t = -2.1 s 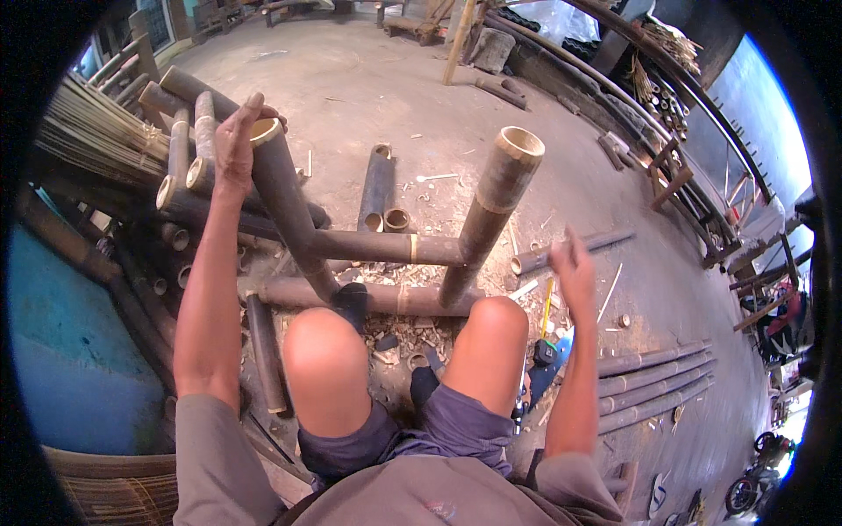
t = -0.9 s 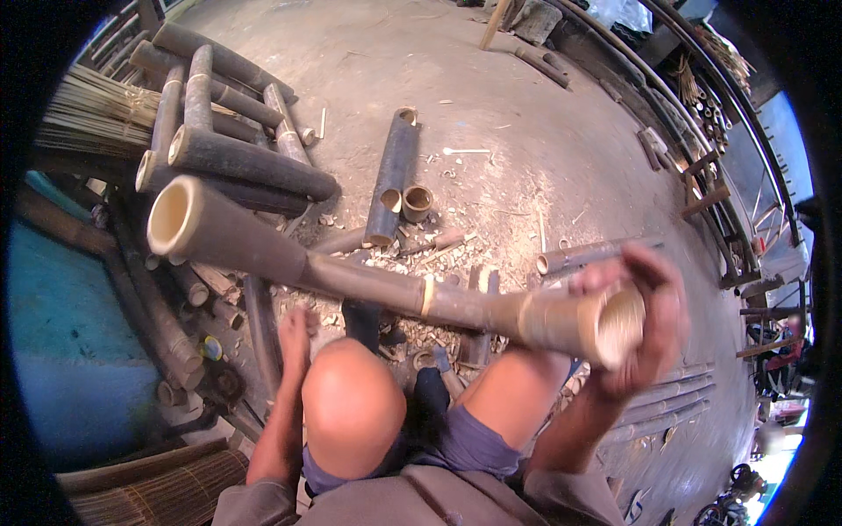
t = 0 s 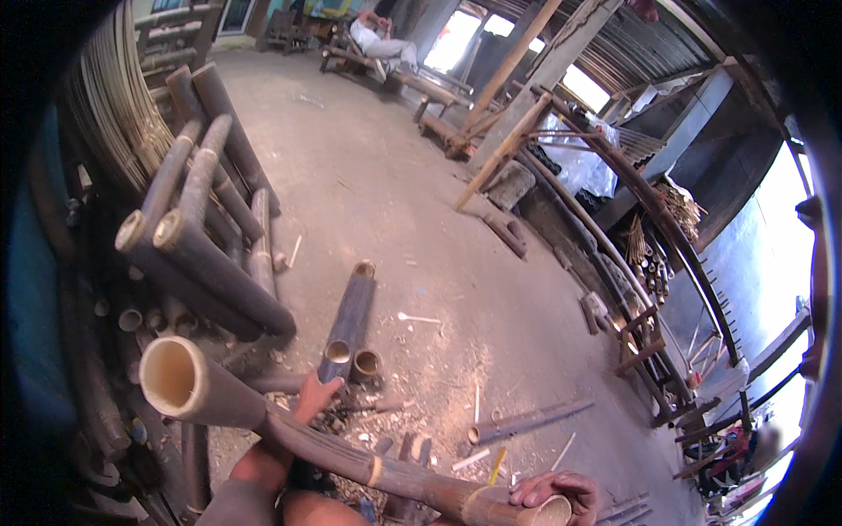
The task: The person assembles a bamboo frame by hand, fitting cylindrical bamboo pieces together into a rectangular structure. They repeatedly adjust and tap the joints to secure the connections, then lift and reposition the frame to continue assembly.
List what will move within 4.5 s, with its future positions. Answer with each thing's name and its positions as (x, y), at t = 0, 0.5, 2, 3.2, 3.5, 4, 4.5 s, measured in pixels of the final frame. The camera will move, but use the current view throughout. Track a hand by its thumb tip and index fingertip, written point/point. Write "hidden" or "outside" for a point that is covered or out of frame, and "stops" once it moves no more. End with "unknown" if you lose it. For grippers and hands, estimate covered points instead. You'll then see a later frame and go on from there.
bamboo frame with cross rung: (368, 469) (356, 465) (343, 486) (392, 514) (366, 510) (347, 504) (359, 467)
dark bamboo tube with two holes: (347, 322) (353, 326) (427, 330) (471, 320) (450, 307) (405, 288) (463, 290)
left hand: (339, 382)/(325, 373) (335, 422)/(337, 409) (172, 249)/(225, 214) (197, 190)/(238, 156) (208, 188)/(226, 159) (202, 200)/(250, 184) (204, 200)/(213, 148)
right hand: (595, 513)/(553, 470) (355, 405)/(362, 391) (581, 440)/(623, 368) (624, 347)/(611, 344) (634, 338)/(629, 333) outside/(477, 35) (449, 362)/(446, 361)

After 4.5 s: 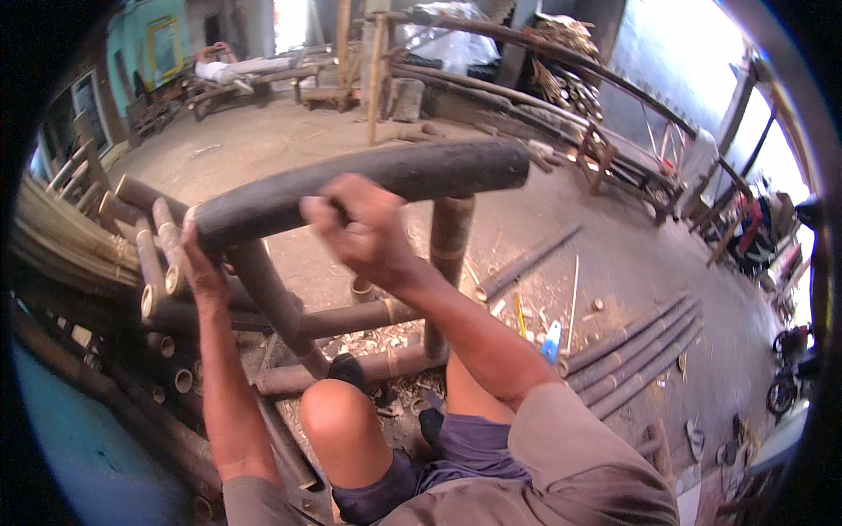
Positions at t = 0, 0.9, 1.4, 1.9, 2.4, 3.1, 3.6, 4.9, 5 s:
bamboo frame with cross rung: (358, 318) (390, 293) (395, 290) (401, 287) (397, 285) (378, 292) (382, 300) (352, 304) (355, 303)
dark bamboo tube with two holes: (362, 178) (363, 152) (371, 151) (373, 151) (368, 158) (364, 167) (367, 174) (347, 179) (348, 176)
short bamboo mallet: hidden (494, 409) (505, 404) (539, 269) (499, 250) (509, 368) hidden hidden hidden
left hand: (188, 226)/(173, 206) (381, 136)/(348, 129) (390, 150)/(351, 134) (396, 152)/(355, 138) (397, 158)/(355, 145) (404, 168)/(356, 157) (411, 170)/(357, 167) (359, 203)/(318, 161) (360, 200)/(318, 160)
right hand: (330, 193)/(340, 201) (486, 429)/(500, 403) (500, 420)/(516, 398) (535, 266)/(528, 262) (513, 230)/(496, 234) (501, 362)/(516, 345) (544, 14)/(549, 44) (498, 399)/(509, 391) (494, 404)/(503, 395)

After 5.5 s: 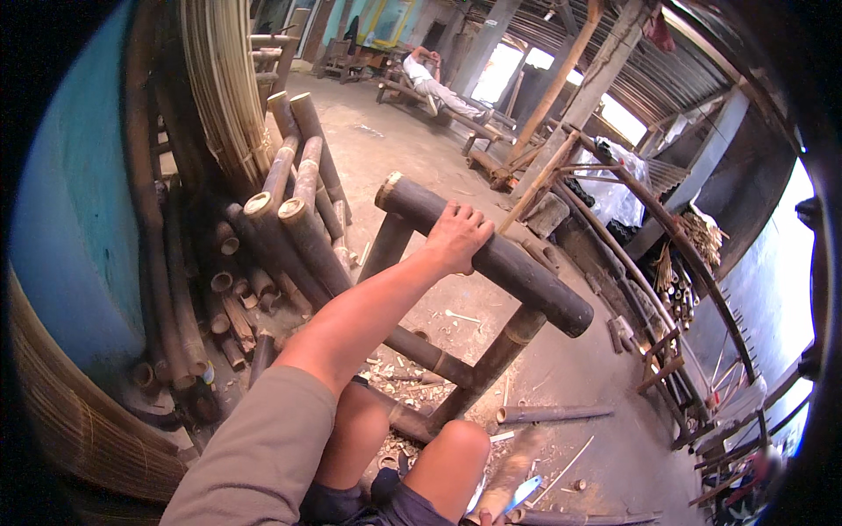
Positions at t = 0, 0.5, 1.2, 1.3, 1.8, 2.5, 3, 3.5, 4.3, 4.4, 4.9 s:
bamboo frame with cross rung: (428, 355) (434, 361) (434, 362) (434, 361) (435, 363) (413, 354) (419, 362) (425, 377) (471, 390) (479, 386) (487, 361)
dark bamboo tube with two holes: (487, 254) (491, 252) (489, 255) (491, 254) (491, 257) (483, 269) (485, 280) (483, 282) (549, 314) (581, 303) (591, 377)
short bamboo mallet: (504, 484) (575, 144) (411, 164) (420, 154) (439, 117) (635, 272) (477, 517) hidden hidden hidden hidden
left hand: (466, 269)/(484, 226) (471, 268)/(489, 231) (476, 273)/(497, 231) (476, 273)/(493, 233) (475, 273)/(488, 237) (465, 222)/(418, 211) (435, 200)/(392, 202) (431, 239)/(425, 211) (491, 260)/(495, 251) (541, 250)/(545, 245) (643, 275)/(620, 276)
right hand: (485, 508)/(495, 503) (586, 233)/(627, 181) (440, 189)/(455, 146) (444, 181)/(459, 140) (452, 153)/(475, 120) (566, 377)/(626, 352) outside (491, 390)/(528, 368) (509, 399)/(527, 389) (524, 402)/(541, 396) (449, 414)/(486, 392)

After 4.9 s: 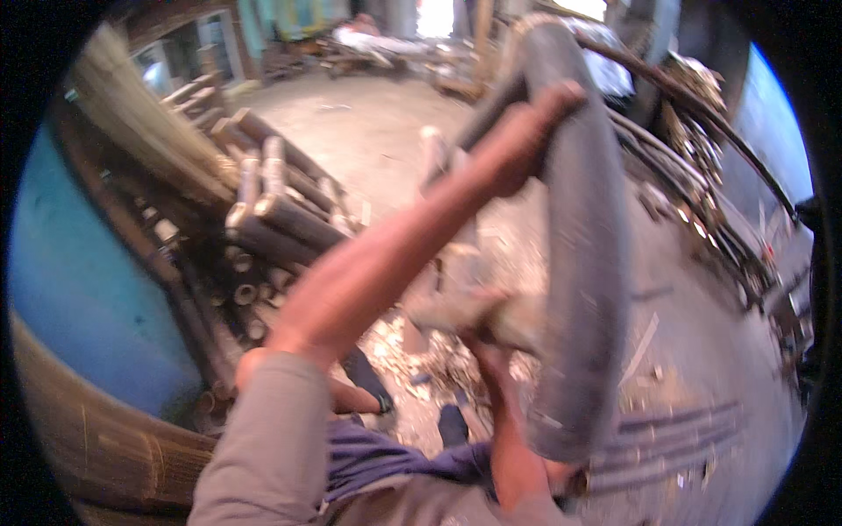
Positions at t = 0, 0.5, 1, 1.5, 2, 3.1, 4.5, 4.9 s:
bamboo frame with cross rung: (460, 256) (502, 270) (464, 317) (455, 282) (453, 279) (457, 272) stops
dark bamboo tube with two holes: (581, 237) (514, 196) (487, 234) (474, 168) (460, 161) (459, 165) stops
short bamboo mallet: hidden hidden hidden hidden hidden (525, 287) (579, 144) (587, 150)
left hand: (571, 95)/(571, 118) (512, 216)/(511, 162) (473, 235)/(482, 200) (484, 196)/(479, 143) (483, 190)/(476, 148) (488, 190)/(487, 155) stops
right hand: (456, 326)/(492, 293) (354, 292)/(375, 252) (334, 280)/(358, 251) (541, 364)/(558, 349) (498, 454)/(499, 455) (522, 334)/(554, 308) (575, 152)/(583, 121) (579, 153)/(590, 121)

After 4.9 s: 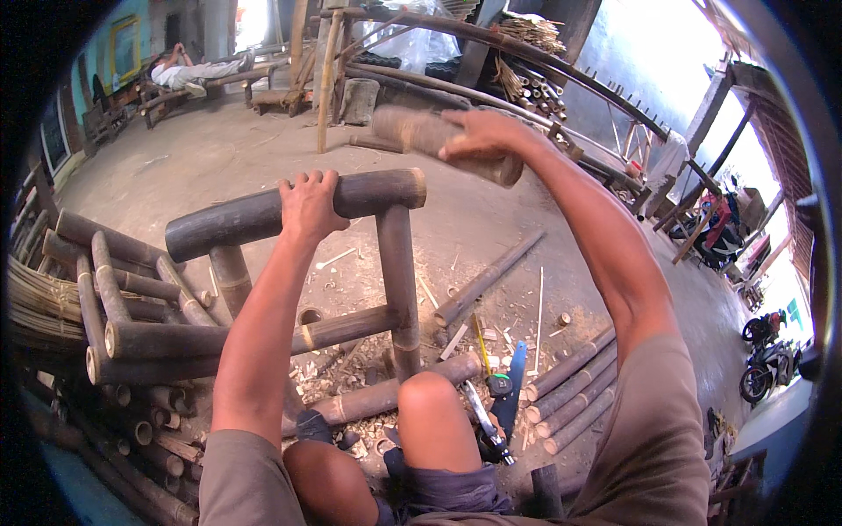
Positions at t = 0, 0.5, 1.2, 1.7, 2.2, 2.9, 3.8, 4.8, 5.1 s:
bamboo frame with cross rung: (342, 329) (331, 334) (327, 336) (323, 338) (324, 338) (330, 334) (336, 332) (326, 351) (324, 348)
dark bamboo tube with two holes: (297, 209) (299, 208) (297, 207) (293, 209) (296, 210) (300, 211) (306, 210) (291, 225) (285, 220)
short bamboo mallet: (445, 145) (443, 158) (270, 131) (242, 180) (248, 184) (395, 77) (449, 161) (481, 238) (262, 146)
left hand: (339, 223)/(332, 179) (309, 200)/(280, 196) (197, 206)/(193, 211) (197, 210)/(193, 212) (196, 214)/(192, 215) (189, 219)/(188, 218) (186, 219)/(186, 218) (180, 230)/(182, 228) (177, 227)/(177, 224)
right hand: (438, 152)/(443, 108) (440, 175)/(434, 133) (268, 166)/(281, 117) (232, 201)/(245, 146) (236, 193)/(251, 146) (384, 105)/(398, 68) (450, 170)/(450, 127) (485, 333)/(519, 287) (283, 183)/(282, 90)

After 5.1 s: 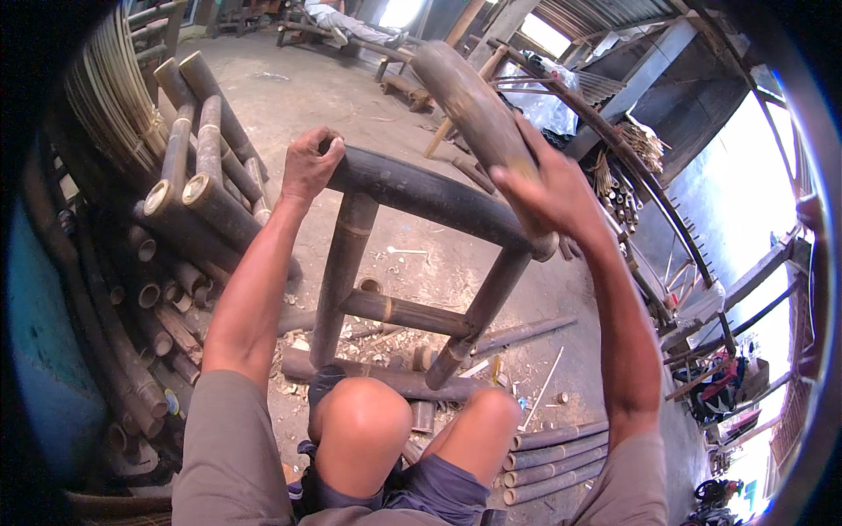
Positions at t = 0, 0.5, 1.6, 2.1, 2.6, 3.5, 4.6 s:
dark bamboo tube with two holes: (434, 196) (430, 196) (430, 195) (436, 202) (431, 200) (433, 201) (414, 199)
short bamboo mallet: (487, 138) (418, 159) (423, 143) (520, 166) (593, 196) (563, 225) (424, 154)
left hand: (340, 140)/(338, 138) (340, 142)/(339, 140) (334, 146)/(336, 143) (323, 147)/(325, 143) (316, 142)/(320, 141) (323, 145)/(325, 143) (328, 145)/(329, 144)
right hand: (494, 174)/(517, 112) (430, 174)/(436, 117) (427, 172)/(446, 124) (524, 194)/(542, 148) (588, 214)/(607, 183) (564, 245)/(577, 210) (421, 178)/(433, 137)

